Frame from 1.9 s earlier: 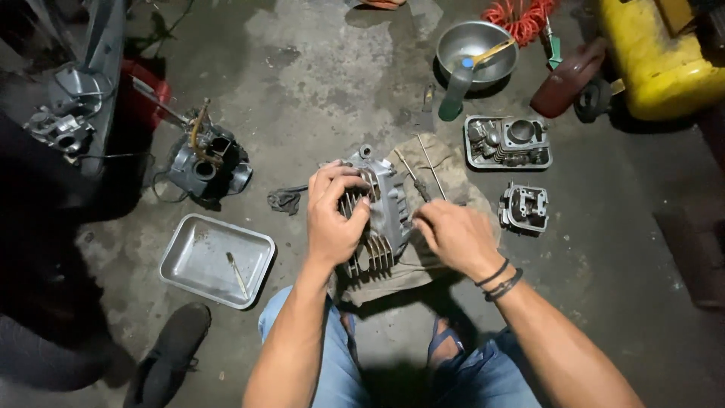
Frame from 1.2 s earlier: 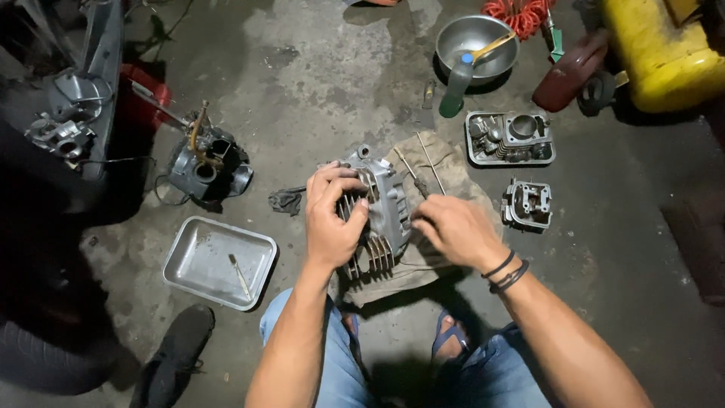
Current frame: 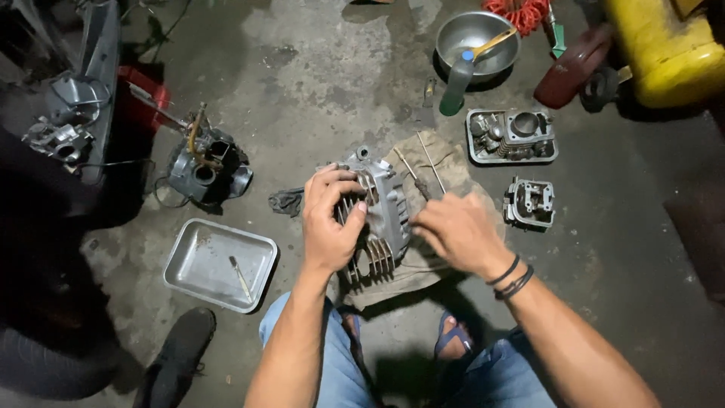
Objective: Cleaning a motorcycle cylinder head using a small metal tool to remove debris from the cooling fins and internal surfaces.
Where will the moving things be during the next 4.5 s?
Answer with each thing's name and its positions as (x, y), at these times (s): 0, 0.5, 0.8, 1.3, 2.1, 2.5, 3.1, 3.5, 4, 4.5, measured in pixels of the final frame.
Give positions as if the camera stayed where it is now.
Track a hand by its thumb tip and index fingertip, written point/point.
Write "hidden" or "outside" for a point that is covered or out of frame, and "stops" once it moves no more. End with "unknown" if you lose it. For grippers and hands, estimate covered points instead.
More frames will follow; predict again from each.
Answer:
T-handle socket wrench: (437, 179) (437, 179) (437, 179) (437, 179) (437, 179) (445, 180) (492, 167) (463, 202) (467, 205) (467, 216)
small metal scraping tool: (410, 226) (410, 225) (411, 222) (409, 225) (426, 243) stops
left hand: (366, 200)/(364, 191) (366, 201)/(365, 191) (368, 203)/(365, 192) (368, 205)/(365, 192) (361, 205)/(348, 166) (369, 216)/(323, 158) (350, 209)/(332, 153) (345, 199)/(329, 149) (349, 202)/(332, 150) (353, 215)/(339, 161)
right hand: (417, 229)/(424, 228) (418, 230)/(421, 227) (423, 224)/(420, 221) (417, 230)/(422, 228) (438, 204)/(443, 198) (447, 183)/(450, 174) (487, 162)/(477, 161) (450, 203)/(435, 193) (426, 209)/(442, 214) (431, 220)/(437, 221)

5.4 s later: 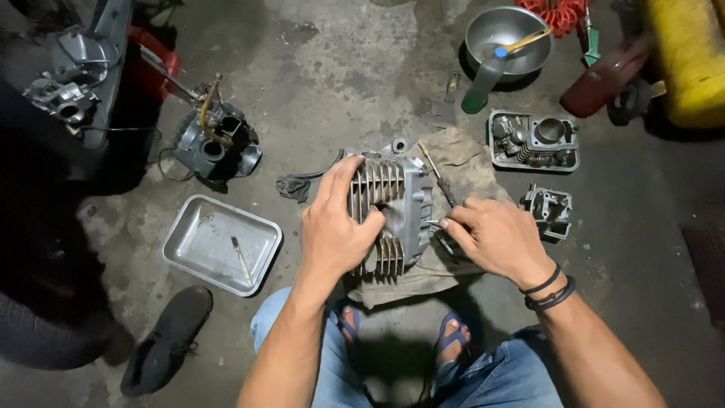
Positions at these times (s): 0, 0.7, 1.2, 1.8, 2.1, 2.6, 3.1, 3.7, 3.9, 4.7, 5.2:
right hand: (449, 219)/(468, 235) (444, 217)/(465, 232) (445, 219)/(463, 228) (443, 214)/(460, 220) (440, 217)/(457, 222) (442, 216)/(460, 221) (443, 212)/(460, 217) (441, 217)/(456, 222) stops

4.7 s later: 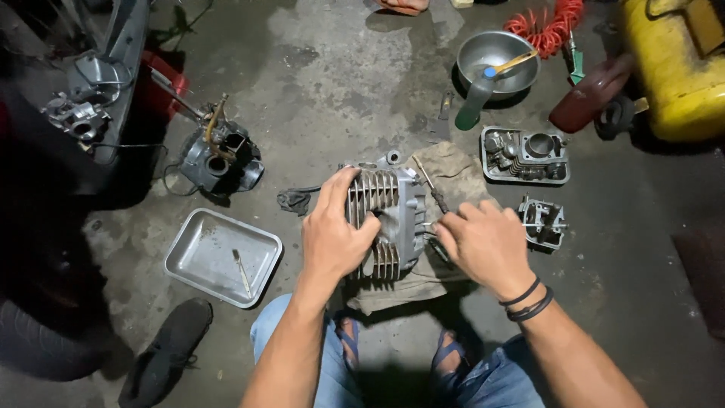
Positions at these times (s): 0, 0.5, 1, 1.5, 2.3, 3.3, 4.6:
T-handle socket wrench: (494, 224) (493, 227) (492, 222) (491, 223) (476, 238) (474, 237) (468, 215)
right hand: (440, 227)/(451, 226) (434, 228)/(449, 230) (438, 225)/(451, 228) (436, 223)/(451, 230) (434, 236)/(441, 240) (434, 235)/(445, 240) (424, 193)/(425, 179)

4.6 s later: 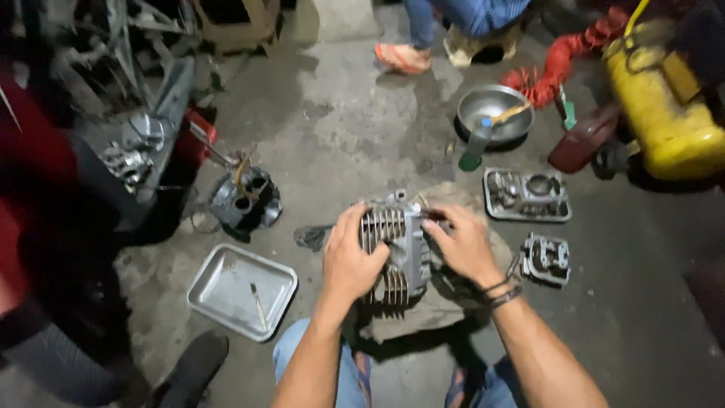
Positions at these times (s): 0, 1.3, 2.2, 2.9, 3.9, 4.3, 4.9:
left hand: (381, 247)/(367, 205) (382, 247)/(368, 203) (379, 238)/(361, 199) (379, 233)/(363, 195) (381, 239)/(365, 199) stops
right hand: (427, 224)/(428, 212) (437, 211)/(439, 201) (462, 245)/(463, 232) (412, 263)/(414, 258) (415, 268)/(415, 263) (426, 284)/(429, 284) (424, 268)/(425, 261)

